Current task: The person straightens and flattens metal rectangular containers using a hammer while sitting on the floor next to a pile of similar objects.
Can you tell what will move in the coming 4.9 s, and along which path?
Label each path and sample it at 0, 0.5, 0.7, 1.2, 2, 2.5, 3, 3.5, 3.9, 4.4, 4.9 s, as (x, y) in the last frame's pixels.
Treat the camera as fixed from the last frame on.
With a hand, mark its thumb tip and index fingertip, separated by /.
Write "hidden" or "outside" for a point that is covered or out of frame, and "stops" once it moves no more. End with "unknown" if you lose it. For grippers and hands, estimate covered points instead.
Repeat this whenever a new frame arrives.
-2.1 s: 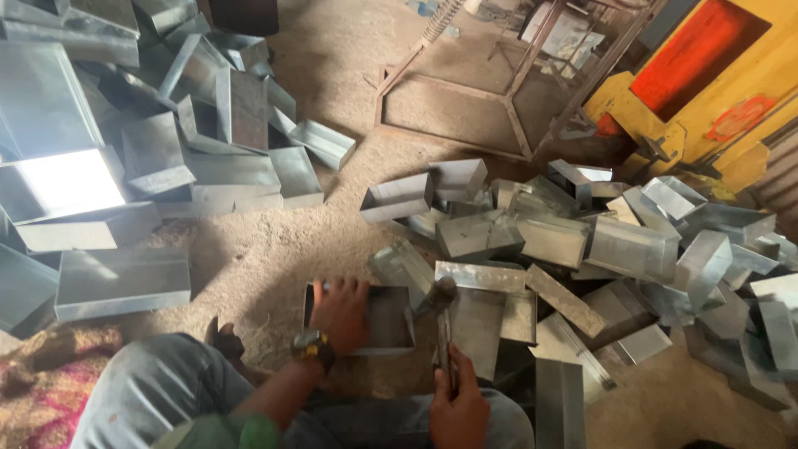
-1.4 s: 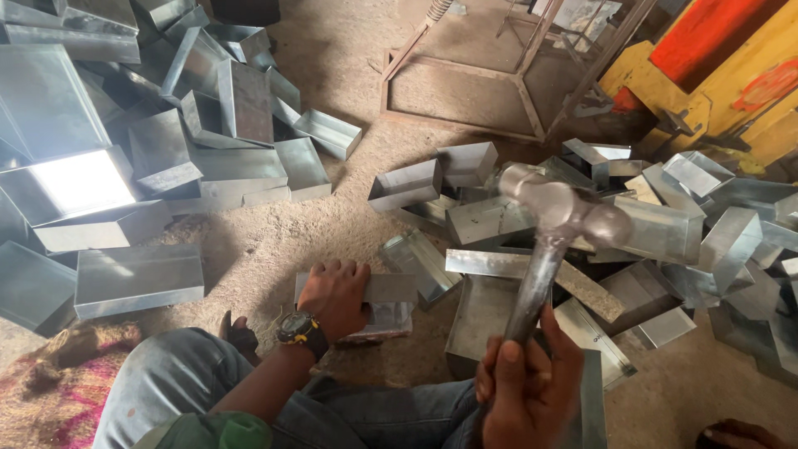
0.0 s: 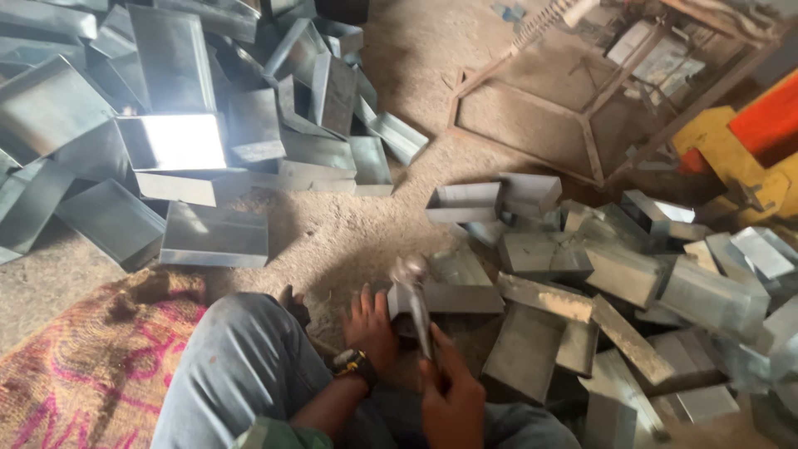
ball-peen hammer: (419, 309) (445, 320) (438, 323) (479, 310) (467, 306) (433, 324) (443, 312) (442, 294) (419, 312) (504, 322) (591, 283)
rectangular sheet-metal container: (446, 312) (452, 307) (450, 305) (421, 338) (436, 304) (445, 305) (439, 303) (439, 304) (434, 307) (429, 295) (413, 284)
left hand: (392, 328)/(382, 289) (394, 311)/(387, 285) (397, 325)/(384, 291) (378, 332)/(373, 333) (391, 319)/(379, 295) (381, 316)/(376, 288) (380, 322)/(373, 289) (377, 317)/(374, 291) (369, 315)/(365, 287) (376, 313)/(365, 282) (390, 264)/(403, 238)
right hand: (425, 362)/(437, 325) (449, 384)/(464, 350) (440, 381)/(455, 350) (476, 374)/(501, 340) (465, 366)/(484, 332) (438, 373)/(454, 340) (444, 364)/(456, 331) (447, 358)/(460, 318) (431, 366)/(437, 331) (500, 370)/(517, 347) (567, 363)/(598, 328)

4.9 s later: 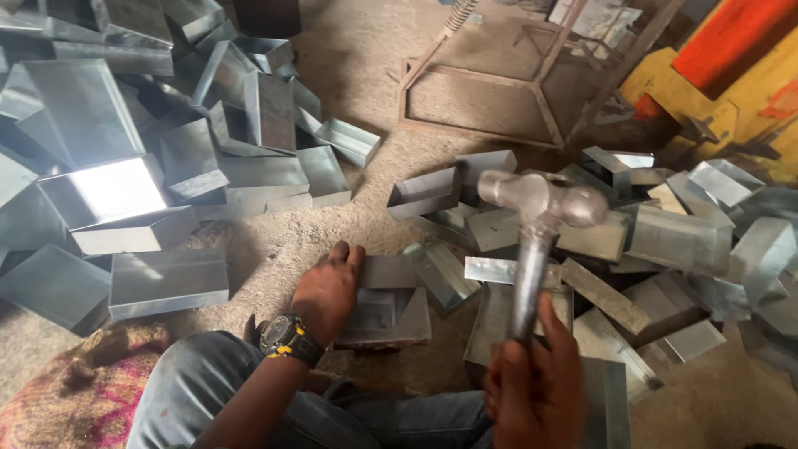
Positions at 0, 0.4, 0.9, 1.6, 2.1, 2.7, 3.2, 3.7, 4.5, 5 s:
ball-peen hammer: (531, 264) (469, 282) (561, 269) (456, 309) (485, 323) (455, 325) (438, 319) (633, 300) (455, 315) (471, 316)
rectangular sheet-metal container: (372, 293) (373, 294) (377, 303) (375, 300) (367, 305) (359, 314) (359, 315) (359, 315) (358, 311) (356, 334)
left hand: (343, 277)/(354, 249) (347, 273)/(355, 254) (353, 276)/(363, 260) (339, 282)/(352, 249) (356, 304)/(360, 284) (370, 303)/(369, 291) (368, 305)/(369, 287) (368, 307)/(370, 292) (367, 299)/(369, 286) (367, 312)/(360, 308)
right hand: (519, 349)/(546, 307) (477, 349)/(491, 301) (543, 354)/(575, 306) (470, 370)/(475, 328) (493, 381)/(509, 345) (455, 379)/(467, 333) (445, 366)/(452, 324) (571, 335)/(633, 301) (457, 375)/(470, 333) (473, 375)/(486, 343)

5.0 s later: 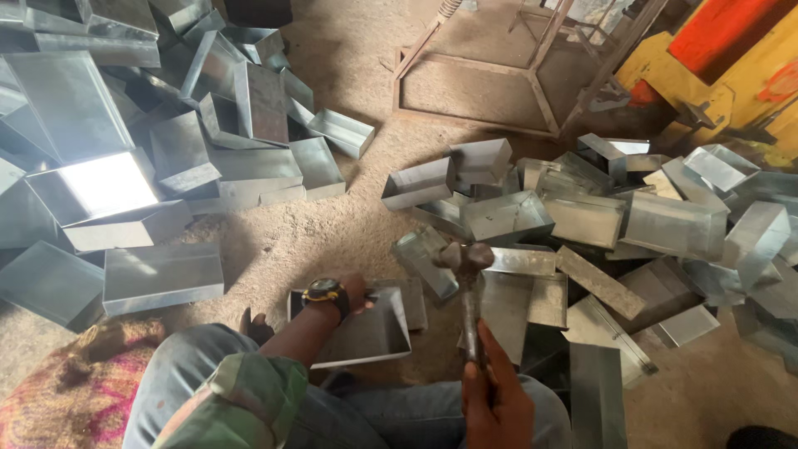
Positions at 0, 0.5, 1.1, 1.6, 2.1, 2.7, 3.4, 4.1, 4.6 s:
ball-peen hammer: (470, 306) (445, 327) (443, 320) (464, 317) (481, 320) (448, 323) (507, 326) (481, 309) (481, 325)
rectangular sheet-metal container: (355, 327) (357, 309) (360, 299) (375, 295) (403, 299) (402, 297) (379, 296) (356, 307) (380, 281)
left hand: (366, 304)/(359, 300) (361, 272)/(359, 275) (369, 293)/(370, 269) (368, 304)/(362, 267) (373, 312)/(362, 294) (375, 310)/(361, 292) (361, 297)/(366, 275) (370, 295)/(369, 285) (350, 295)/(346, 267)
right hand: (473, 364)/(486, 333) (449, 368)/(460, 333) (455, 371)/(461, 340) (472, 374)/(482, 338) (481, 367)/(489, 338) (462, 375)/(468, 351) (511, 397)/(522, 368) (478, 374)/(496, 338) (486, 384)/(499, 355)

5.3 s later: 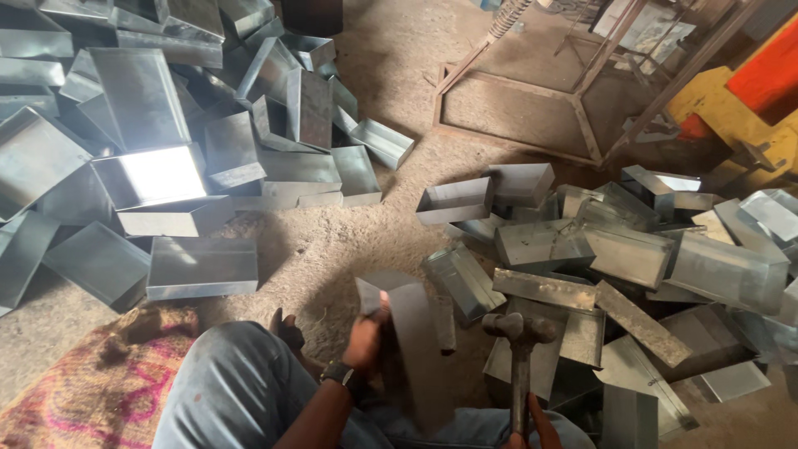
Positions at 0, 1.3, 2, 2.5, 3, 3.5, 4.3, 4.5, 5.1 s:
ball-peen hammer: (520, 370) (503, 307) (467, 335) (531, 291) (458, 338) (496, 330) (468, 333) (471, 340) (594, 348)
rectangular sheet-metal container: (407, 343) (389, 303) (390, 313) (438, 310) (435, 310) (437, 311) (435, 306) (428, 310) (418, 318)
left hand: (386, 302)/(397, 306) (401, 305)/(405, 267) (404, 301)/(404, 282) (398, 319)/(394, 301) (403, 321)/(396, 305) (401, 321)/(394, 305) (404, 320)/(397, 304) (399, 315)/(394, 303) (387, 313)/(384, 285)
right hand: (521, 413)/(535, 389) (512, 378)/(535, 342) (473, 383)/(488, 352) (455, 379)/(470, 346) (461, 385)/(476, 351) (503, 382)/(520, 347) (473, 380)/(492, 349) (474, 387)/(494, 357) (593, 411)/(619, 375)

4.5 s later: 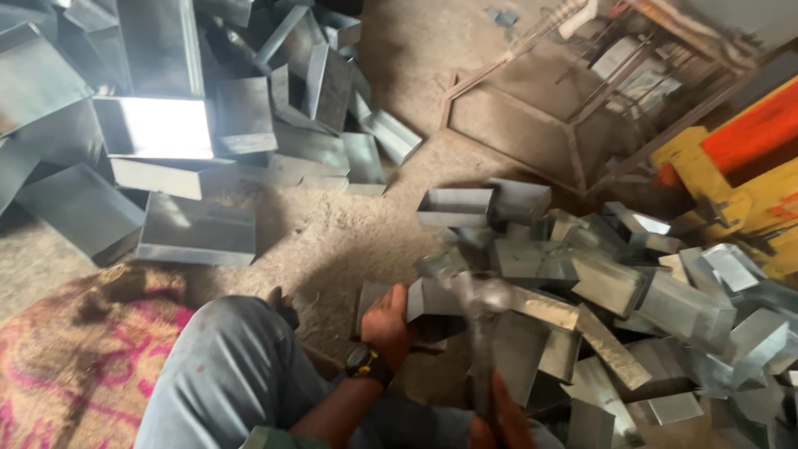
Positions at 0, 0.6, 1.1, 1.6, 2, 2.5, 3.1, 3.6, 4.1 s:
ball-peen hammer: (483, 342) (604, 362) (540, 340) (550, 343) (503, 348) (504, 341) (642, 326) (532, 334) (483, 322)
rectangular sheet-metal container: (439, 308) (426, 315) (381, 346) (423, 309) (429, 308) (433, 304) (415, 306) (390, 321) (383, 318)
left hand: (409, 310)/(406, 297) (396, 306)/(396, 278) (359, 320)/(350, 318) (389, 304)/(386, 274) (392, 302)/(394, 283) (393, 300)/(394, 280) (429, 301)/(434, 286) (416, 297)/(400, 285) (403, 302)/(385, 287)
right hand: (484, 387)/(500, 361) (602, 419)/(622, 389) (519, 414)/(546, 380) (541, 416)/(568, 376) (509, 410)/(526, 372) (508, 405)/(518, 371) (612, 407)/(651, 374) (525, 391)/(541, 362) (484, 371)/(495, 338)

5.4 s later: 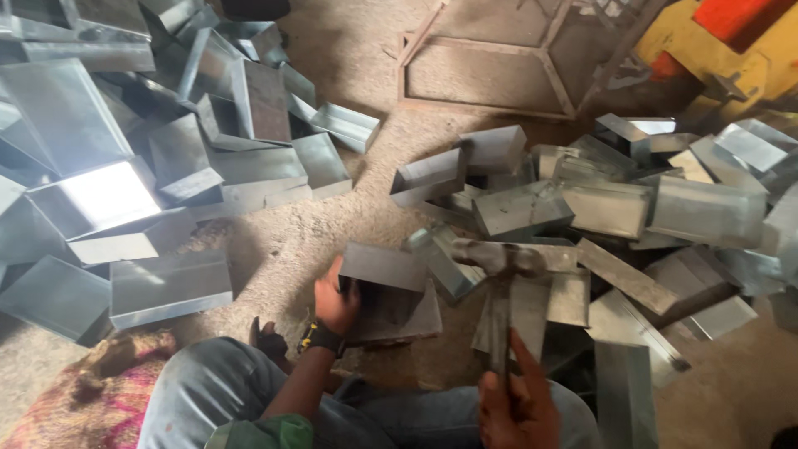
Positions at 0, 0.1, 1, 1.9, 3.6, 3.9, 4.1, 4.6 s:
ball-peen hammer: (500, 309) (489, 312) (502, 319) (496, 314) hidden (515, 336) (510, 353) (519, 359)
rectangular sheet-metal container: (382, 284) (381, 283) (384, 299) (393, 283) outside outside outside hidden
left hand: (356, 277)/(355, 261) (357, 275)/(357, 261) (392, 290)/(397, 265) (383, 280)/(388, 244) outside (303, 202)/(305, 209) (436, 267)/(429, 252) (502, 249)/(495, 244)

